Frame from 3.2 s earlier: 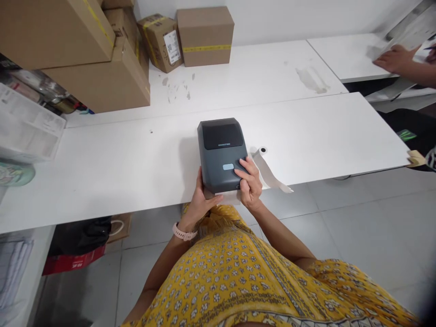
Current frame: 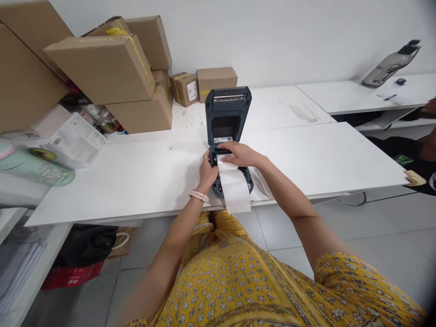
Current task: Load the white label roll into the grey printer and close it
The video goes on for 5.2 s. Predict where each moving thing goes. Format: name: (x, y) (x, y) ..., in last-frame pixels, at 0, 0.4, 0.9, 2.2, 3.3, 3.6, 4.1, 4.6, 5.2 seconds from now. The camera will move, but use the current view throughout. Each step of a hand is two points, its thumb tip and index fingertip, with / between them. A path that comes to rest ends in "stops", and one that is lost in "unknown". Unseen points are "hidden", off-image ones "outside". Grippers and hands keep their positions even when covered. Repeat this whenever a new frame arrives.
wide white label roll: (228, 163) (227, 163) (264, 131) (251, 147) stops
narrow white label roll: hidden hidden hidden (255, 177) (228, 168) stops
left hand: (216, 167)/(211, 148) (216, 169)/(207, 149) (215, 168)/(208, 150) (215, 168)/(210, 149) (217, 168)/(209, 150) (219, 168)/(210, 151) (220, 167)/(210, 151) (220, 167)/(211, 152) (226, 173)/(210, 159)
right hand: (223, 157)/(217, 148) (226, 173)/(215, 155) (256, 144)/(255, 118) (257, 179)/(258, 168) (224, 170)/(225, 169) (223, 169)/(223, 170) (230, 181)/(222, 177) (229, 189)/(223, 181) (239, 188)/(231, 181)

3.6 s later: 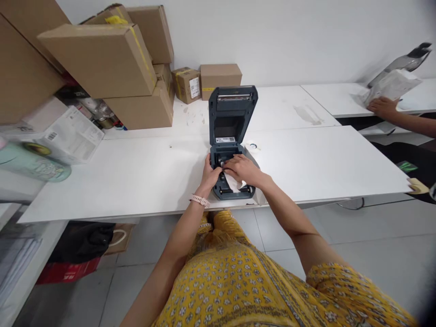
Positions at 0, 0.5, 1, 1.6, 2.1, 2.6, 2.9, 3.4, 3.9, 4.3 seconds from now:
grey label printer: (232, 145) (231, 146) (230, 145) (230, 145) (232, 152) (232, 167) stops
left hand: (220, 168)/(212, 151) (221, 168)/(212, 151) (221, 168)/(213, 152) (228, 175)/(211, 159) (234, 196)/(212, 179) unknown
right hand: (224, 171)/(224, 171) (231, 183)/(224, 179) (230, 192)/(224, 183) (241, 191)/(233, 184) (265, 89)/(244, 91) (247, 188)/(238, 177) (252, 192)/(237, 181) (252, 190)/(236, 181) (237, 179)/(234, 180) (236, 182)/(233, 179)

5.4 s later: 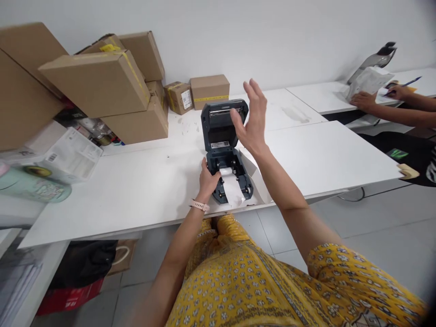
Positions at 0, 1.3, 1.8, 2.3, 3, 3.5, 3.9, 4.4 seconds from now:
grey label printer: (225, 153) (225, 151) (225, 151) (225, 151) (225, 151) (226, 154) (228, 168) (230, 170)
wide white label roll: (248, 153) (248, 153) (250, 150) (238, 157) (223, 167) stops
narrow white label roll: (226, 171) (260, 163) stops
left hand: (220, 172)/(205, 157) (214, 175)/(203, 157) (214, 175)/(204, 157) (214, 175)/(205, 157) (213, 176)/(204, 157) (213, 175)/(206, 156) (219, 172)/(202, 164) (245, 199)/(241, 182)
right hand: (235, 113)/(237, 91) (256, 166)/(256, 157) (249, 159)/(247, 142) unknown

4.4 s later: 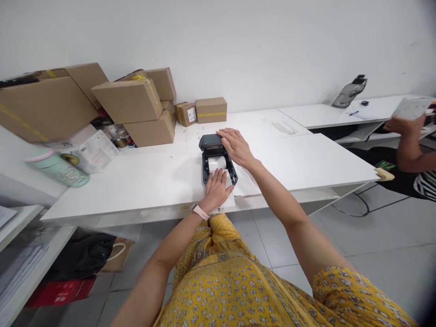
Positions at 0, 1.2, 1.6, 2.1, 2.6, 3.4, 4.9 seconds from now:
grey label printer: (217, 158) (219, 163) (219, 162) (219, 158) (218, 158) (218, 159) (218, 147)
left hand: (231, 186)/(229, 173) (211, 170)/(201, 164) (214, 178)/(203, 171) (223, 191)/(221, 200) (223, 191)/(218, 204) (202, 181)/(203, 182) (213, 166)/(200, 152)
right hand: (223, 139)/(215, 132) (224, 188)/(216, 179) (223, 186)/(216, 180) (226, 174)/(219, 162) (223, 171)/(219, 164) (223, 172)/(222, 166) (216, 154)/(211, 146)

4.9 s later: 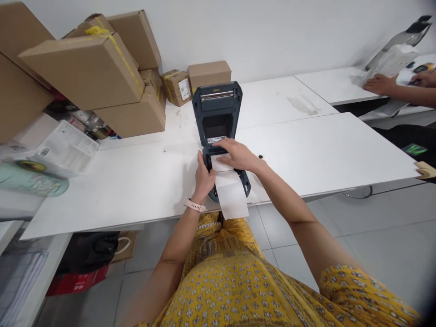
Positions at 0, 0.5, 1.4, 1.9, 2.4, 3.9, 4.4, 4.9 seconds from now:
wide white label roll: (221, 163) (221, 164) (245, 144) stops
narrow white label roll: (261, 158) (261, 158) (261, 158) (262, 157) (222, 168) stops
left hand: (216, 170)/(199, 151) (214, 173)/(199, 154) (213, 174)/(201, 154) (213, 174)/(202, 154) (214, 174)/(202, 153) (217, 172)/(203, 153) (218, 171)/(203, 152) (229, 194)/(205, 175)
right hand: (221, 157)/(214, 146) (226, 173)/(209, 155) (246, 152)/(244, 136) (267, 156)/(257, 154) (222, 172)/(218, 166) (231, 197)/(219, 193) (232, 202)/(219, 196) (244, 156)/(234, 147)

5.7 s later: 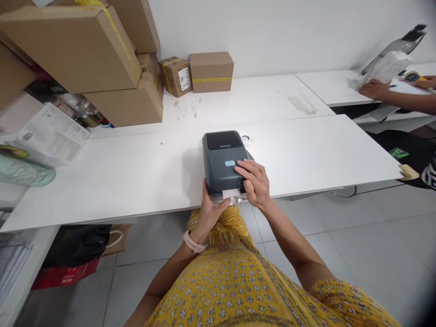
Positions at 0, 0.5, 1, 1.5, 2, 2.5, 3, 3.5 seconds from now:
grey label printer: (225, 163) (225, 162) (225, 163) (226, 161) (225, 160) (228, 161) (225, 143) (223, 140)
right hand: (246, 181)/(235, 167) (248, 182)/(235, 175) (251, 181)/(235, 177) (243, 177)/(228, 171) (226, 175)/(226, 176) (249, 187)/(250, 166) (246, 102)/(255, 69) (242, 103)/(246, 78)

